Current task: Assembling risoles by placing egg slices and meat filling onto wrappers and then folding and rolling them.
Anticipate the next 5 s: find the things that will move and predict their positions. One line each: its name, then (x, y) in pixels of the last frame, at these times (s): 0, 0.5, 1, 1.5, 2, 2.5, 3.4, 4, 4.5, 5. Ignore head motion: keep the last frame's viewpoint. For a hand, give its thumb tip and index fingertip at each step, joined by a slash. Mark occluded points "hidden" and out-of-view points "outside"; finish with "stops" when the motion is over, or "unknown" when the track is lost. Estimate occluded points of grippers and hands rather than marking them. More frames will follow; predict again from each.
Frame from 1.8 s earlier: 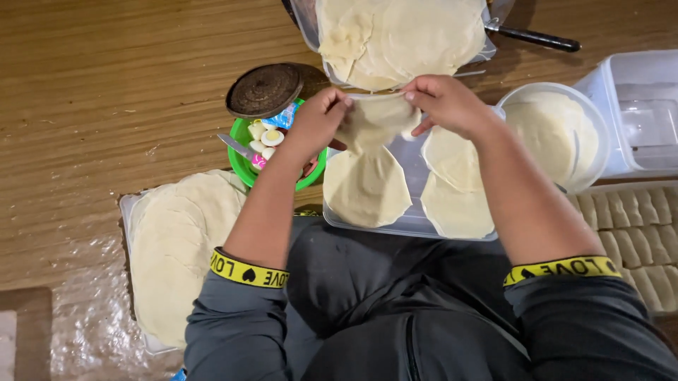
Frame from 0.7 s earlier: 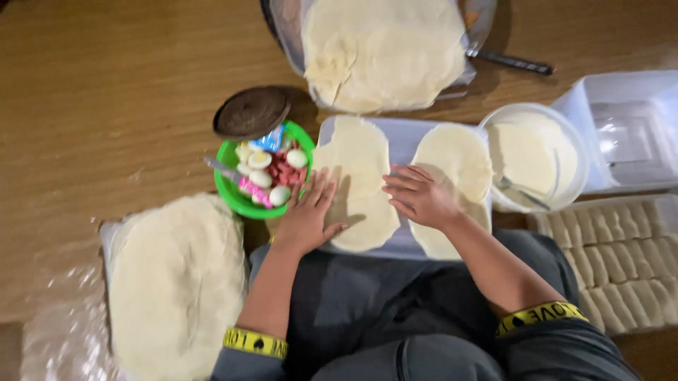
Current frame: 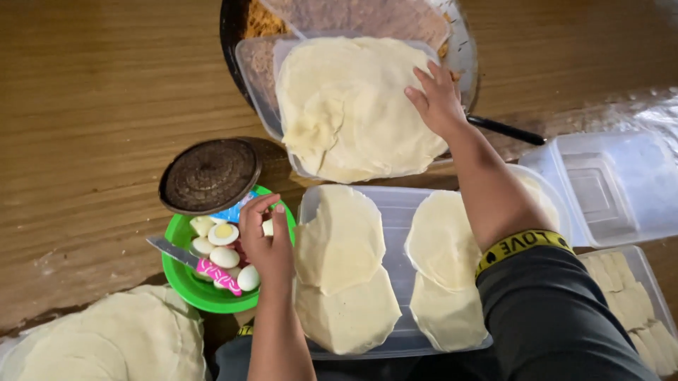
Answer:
round wrapper with a hole: hidden hidden hidden hidden (389, 136) (399, 130) (404, 126) (406, 133) (398, 141) (401, 153)
left hand: (282, 209)/(278, 199) (275, 205)/(275, 201) (273, 204)/(275, 198) (274, 207)/(276, 201) (275, 207)/(277, 201) (278, 206)/(279, 200) (284, 207)/(287, 201) (289, 208)/(290, 202) (297, 210)/(296, 202) (379, 149)/(371, 146)
right hand: (410, 91)/(417, 71) (375, 147)/(358, 119) (376, 145)/(352, 119) (378, 124)/(358, 89) (369, 109)/(359, 78) (399, 98)/(369, 79) (402, 89)/(405, 86) (417, 109)/(405, 102) (419, 116)/(414, 111) (426, 131)/(424, 127)

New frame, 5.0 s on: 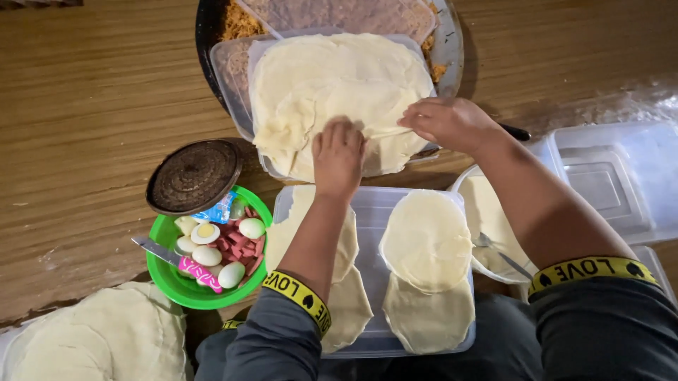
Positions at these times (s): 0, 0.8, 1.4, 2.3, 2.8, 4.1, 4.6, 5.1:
round wrapper with a hole: (387, 146) (427, 176) (451, 303) (356, 304) (352, 305) outside (368, 374) (373, 325)
left hand: (366, 143)/(357, 140) (412, 201)/(410, 198) (457, 260)/(442, 258) (350, 361)/(341, 353) (353, 357)/(343, 356) outside (335, 374)/(334, 375) (345, 352)/(348, 342)
right hand: (410, 123)/(408, 120) (446, 179)/(444, 171) (505, 268)/(496, 254) (397, 358)/(397, 355) (355, 364)/(372, 348) outside (412, 352)/(413, 356) (422, 295)/(406, 291)

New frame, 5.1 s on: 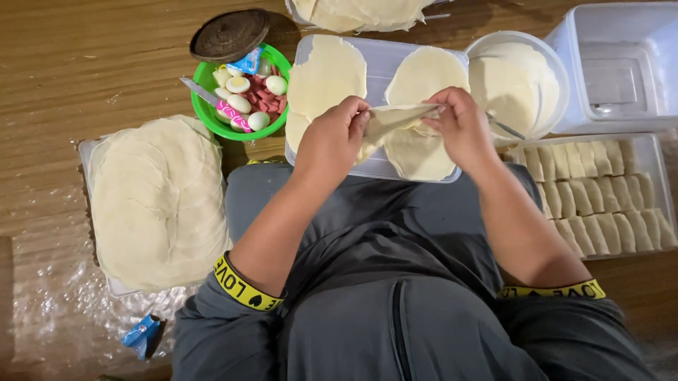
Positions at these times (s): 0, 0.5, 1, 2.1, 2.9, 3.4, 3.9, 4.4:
round wrapper with a hole: (394, 123) (404, 124) (390, 105) (386, 154) (385, 153) (390, 151) stops
left hand: (365, 116)/(369, 116) (369, 116)/(365, 114) (365, 124)/(365, 115) (351, 126)/(348, 120) (348, 123)/(348, 115) (354, 123)/(357, 114) (368, 130)/(368, 117) (359, 136)/(352, 131)
right hand: (444, 106)/(430, 104) (451, 111)/(427, 106) (440, 110)/(424, 109) (374, 111)/(366, 106) (370, 119)/(371, 112) (394, 111)/(392, 105) (399, 101)/(399, 95) (397, 118)/(396, 112)

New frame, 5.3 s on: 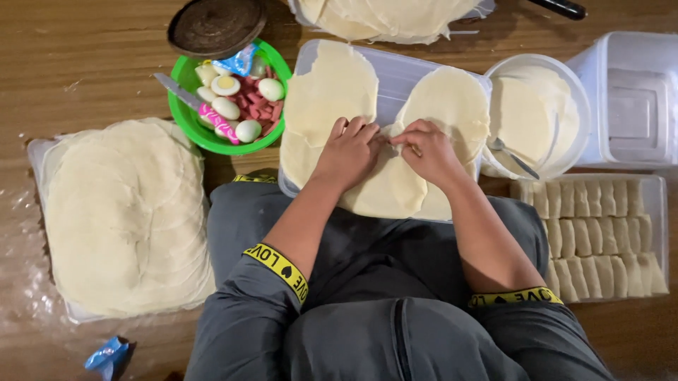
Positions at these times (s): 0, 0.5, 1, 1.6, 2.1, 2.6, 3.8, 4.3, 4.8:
round wrapper with a hole: (386, 182) (375, 154) stops
round pale wrapper: hidden hidden (110, 268) (78, 230) (56, 257) (184, 266) (389, 69) (385, 64) (385, 64)
left hand: (379, 149)/(376, 144) (242, 175)/(235, 160) (84, 246)/(72, 225) (44, 231)/(37, 226) (61, 289)/(56, 284) (126, 259)/(135, 247) (368, 112)/(364, 113) (298, 35)/(300, 25) (294, 27)/(297, 21)
right hand: (405, 149)/(397, 142) (414, 143)/(407, 127) (405, 151)/(395, 142) (87, 208)/(66, 176) (85, 266)/(82, 257) (194, 221)/(202, 213) (409, 109)/(403, 101) outside outside

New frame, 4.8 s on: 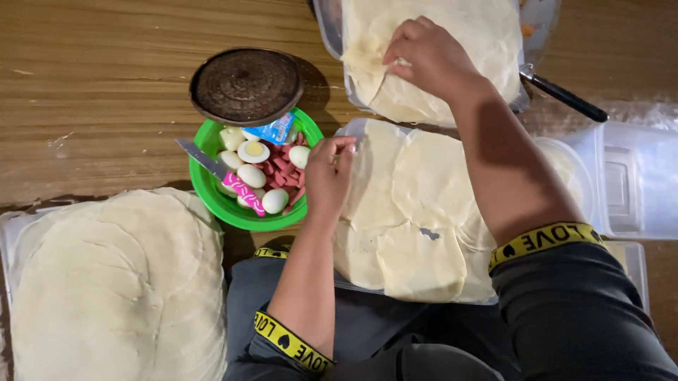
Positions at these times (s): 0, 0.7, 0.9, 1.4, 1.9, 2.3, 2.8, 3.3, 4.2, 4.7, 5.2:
round pale wrapper: (432, 178) (432, 178) (432, 178) (432, 178) (432, 178) (432, 178) (481, 203) (457, 182) (425, 162) stops
crumpled wrapper scrap: (370, 61) (391, 162) (393, 172) (379, 144) hidden hidden hidden hidden hidden hidden hidden
small wrapper patch: hidden hidden hidden (429, 202) (467, 241) (466, 238) (464, 240) (420, 234) (412, 228) (417, 224) (417, 224)
left hand: (350, 151)/(352, 142) (386, 168)/(387, 172) (385, 165)/(382, 173) (431, 162)/(405, 158) (413, 80)/(413, 76) (434, 237)/(428, 233) (440, 226)/(429, 223) (432, 220)/(426, 205) (440, 302)/(427, 250) (438, 299)/(426, 245) (430, 291)/(404, 250)
right hand: (396, 69)/(393, 64) (409, 183)/(401, 149) (410, 206)/(410, 185) (450, 222)/(456, 206) (488, 253)/(491, 240) (498, 249)/(498, 228) (494, 248)/(488, 234) (446, 247)/(443, 228) (453, 248)/(430, 233) (461, 267)/(449, 240) (455, 242)/(447, 232)

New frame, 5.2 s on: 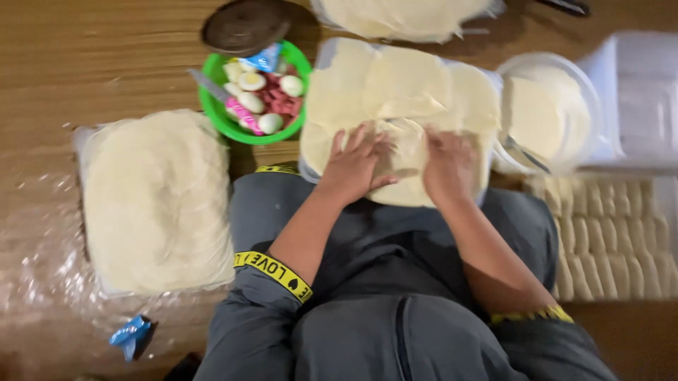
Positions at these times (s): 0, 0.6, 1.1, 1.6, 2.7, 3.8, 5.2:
boiled egg half: (251, 80) (246, 65) (224, 49) (167, 31) (323, 25) (332, 65) (385, 69)
pink-handled knife: (228, 102) (228, 102) (228, 102) (252, 103) (334, 37) (370, 100) (386, 80)
left hand: (398, 182)/(381, 152) (244, 68)/(239, 69) (219, 48)/(211, 45) (148, 32)/(155, 25) (313, 28)/(314, 12) (335, 70)/(325, 65) (385, 76)/(386, 52)
right hand: (425, 138)/(423, 136) (384, 90)/(370, 71) (256, 41)/(245, 30) (232, 92)/(237, 87) (329, 39)/(324, 2) (358, 98)/(361, 80) (401, 88)/(398, 62)

